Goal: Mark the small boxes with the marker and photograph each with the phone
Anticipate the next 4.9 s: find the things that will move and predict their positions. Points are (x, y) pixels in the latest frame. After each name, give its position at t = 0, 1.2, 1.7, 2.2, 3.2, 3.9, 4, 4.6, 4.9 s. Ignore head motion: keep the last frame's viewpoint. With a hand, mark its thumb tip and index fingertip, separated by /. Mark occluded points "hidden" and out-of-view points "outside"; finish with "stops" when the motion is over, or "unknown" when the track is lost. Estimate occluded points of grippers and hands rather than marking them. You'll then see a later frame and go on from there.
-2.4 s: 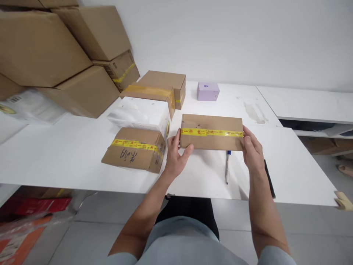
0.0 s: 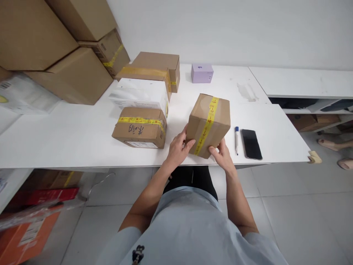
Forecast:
white marker with blue cap: (237, 141) (237, 141) (237, 141) (235, 135) (217, 122) (205, 123) (205, 123) (231, 127) (241, 143)
left hand: (194, 140)/(189, 125) (203, 151)/(201, 139) (195, 129)/(185, 115) (192, 143)/(192, 135) (194, 142)/(190, 132) stops
right hand: (209, 147)/(213, 130) (230, 131)/(223, 126) (238, 136)/(230, 133) (234, 141)/(236, 142) (202, 123)/(201, 125) (191, 125)/(192, 128) (191, 125)/(192, 128) (220, 126)/(216, 131) (232, 144)/(235, 147)

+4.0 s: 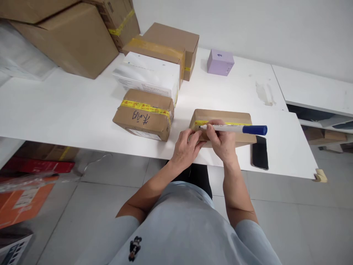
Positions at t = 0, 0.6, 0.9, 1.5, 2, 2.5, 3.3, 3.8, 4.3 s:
white marker with blue cap: (233, 128) (268, 140) (255, 151) (233, 149) stops
black smartphone: (260, 152) (260, 152) (260, 152) (260, 150) (260, 150) (218, 147) (206, 137) stops
right hand: (208, 125)/(207, 127) (241, 132)/(233, 136) (243, 150)/(244, 154) (251, 148)/(265, 150) (251, 149)/(267, 154) (208, 160)/(231, 147) (196, 151)/(219, 136) (196, 150)/(219, 135) (199, 150)/(221, 135)

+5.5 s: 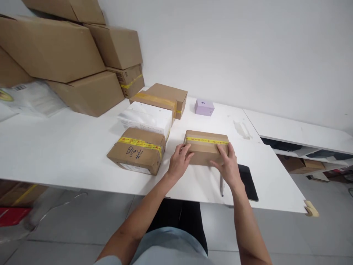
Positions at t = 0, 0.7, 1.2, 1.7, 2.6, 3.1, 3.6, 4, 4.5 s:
long plain cardboard box with yellow tape: (206, 147) (199, 117) stops
small lilac box: (204, 107) (204, 107) (204, 107) (211, 109) (196, 151) (193, 158) (193, 167) (193, 171) (195, 171)
left hand: (191, 152)/(190, 143) (191, 170)/(198, 166) (190, 167)/(192, 169) (190, 165)/(194, 166) (185, 157)/(182, 148) (177, 163)/(178, 156) unknown
right hand: (213, 159)/(219, 146) (211, 104)/(212, 106) (204, 103)/(208, 99) (210, 115)/(215, 108) (196, 169)/(200, 151) (214, 164)/(207, 160) (214, 175)/(209, 170) (212, 184)/(211, 174) (216, 184)/(211, 182)

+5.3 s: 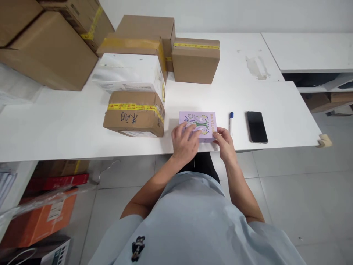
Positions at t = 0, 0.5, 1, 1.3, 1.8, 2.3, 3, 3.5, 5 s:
white marker with blue cap: (231, 125) (230, 127) (248, 134) (241, 131) (232, 133) (225, 131) (219, 117) stops
black smartphone: (256, 127) (256, 127) (256, 127) (256, 127) (256, 127) (256, 127) (256, 127) (256, 125) (210, 143)
left hand: (196, 137)/(201, 130) (202, 139)/(206, 137) (200, 140)/(205, 137) (200, 138)/(204, 137) (200, 138)/(204, 136) (200, 138)/(204, 136) (200, 136)/(206, 135) (201, 135)/(204, 134) (200, 140)/(202, 137)
right hand: (214, 132)/(214, 130) (227, 132)/(231, 135) (230, 125)/(227, 125) (214, 127)/(215, 129) (212, 131)/(212, 133) (210, 131)/(211, 134) (218, 124)/(224, 122) (246, 126)/(265, 125) (201, 154)/(219, 140)

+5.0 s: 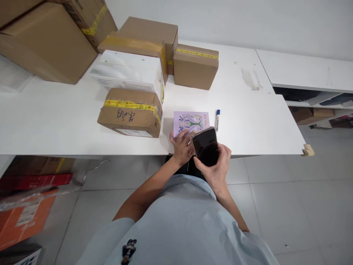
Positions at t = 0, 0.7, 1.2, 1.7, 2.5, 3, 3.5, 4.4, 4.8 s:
black smartphone: (206, 146) (207, 145) (206, 145) (248, 135) (253, 138) stops
small lilac box: (191, 124) (192, 124) (191, 124) (191, 126) (190, 128) (197, 109) (199, 87) (200, 77) (200, 77)
small cardboard box with handwriting and yellow tape: (131, 113) (131, 113) (131, 113) (131, 113) (131, 113) (131, 113) (131, 113) (150, 115) (194, 122)
left hand: (196, 143)/(198, 140) (195, 142)/(198, 139) (195, 142)/(197, 139) (193, 140)/(201, 137) (177, 141)/(171, 129) (184, 111)/(180, 106) (193, 99)/(185, 91) (128, 119)/(131, 116) (176, 132)/(171, 125)
right hand: (196, 156)/(215, 143) (196, 154)/(215, 140) (197, 154)/(215, 140) (237, 138)/(253, 135) (207, 142)/(210, 136) (206, 113)/(208, 109) (201, 97)/(205, 82) (177, 117)/(176, 109) (224, 129)/(211, 122)

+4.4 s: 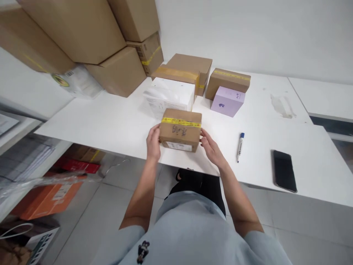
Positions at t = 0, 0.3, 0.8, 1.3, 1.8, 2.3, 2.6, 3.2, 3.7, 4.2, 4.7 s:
white marker with blue cap: (240, 147) (240, 147) (243, 151) (328, 177) (279, 155) (249, 153) (239, 143) (245, 151) (247, 156) (294, 168) (287, 182)
small cardboard box with handwriting and yellow tape: (180, 130) (220, 142) (221, 143) (221, 143) (221, 143) (220, 143) (218, 141) (217, 143) (227, 148) (238, 144) (217, 145)
left hand: (163, 130)/(164, 127) (202, 149)/(197, 141) (203, 144)/(196, 133) (204, 147)/(199, 135) (204, 148)/(200, 135) (204, 148)/(201, 135) (203, 149)/(198, 135) (199, 146)/(197, 141) (216, 150)/(218, 146) (226, 158)/(217, 142) (202, 146)/(202, 133)
right hand: (204, 135)/(202, 127) (250, 155)/(236, 145) (238, 148)/(240, 151) (317, 165)/(306, 159) (256, 142)/(250, 147) (231, 141)/(228, 136) (219, 140)/(216, 141) (237, 134)/(236, 130) (241, 136)/(242, 132) (282, 147)/(282, 143) (274, 155)/(272, 155)

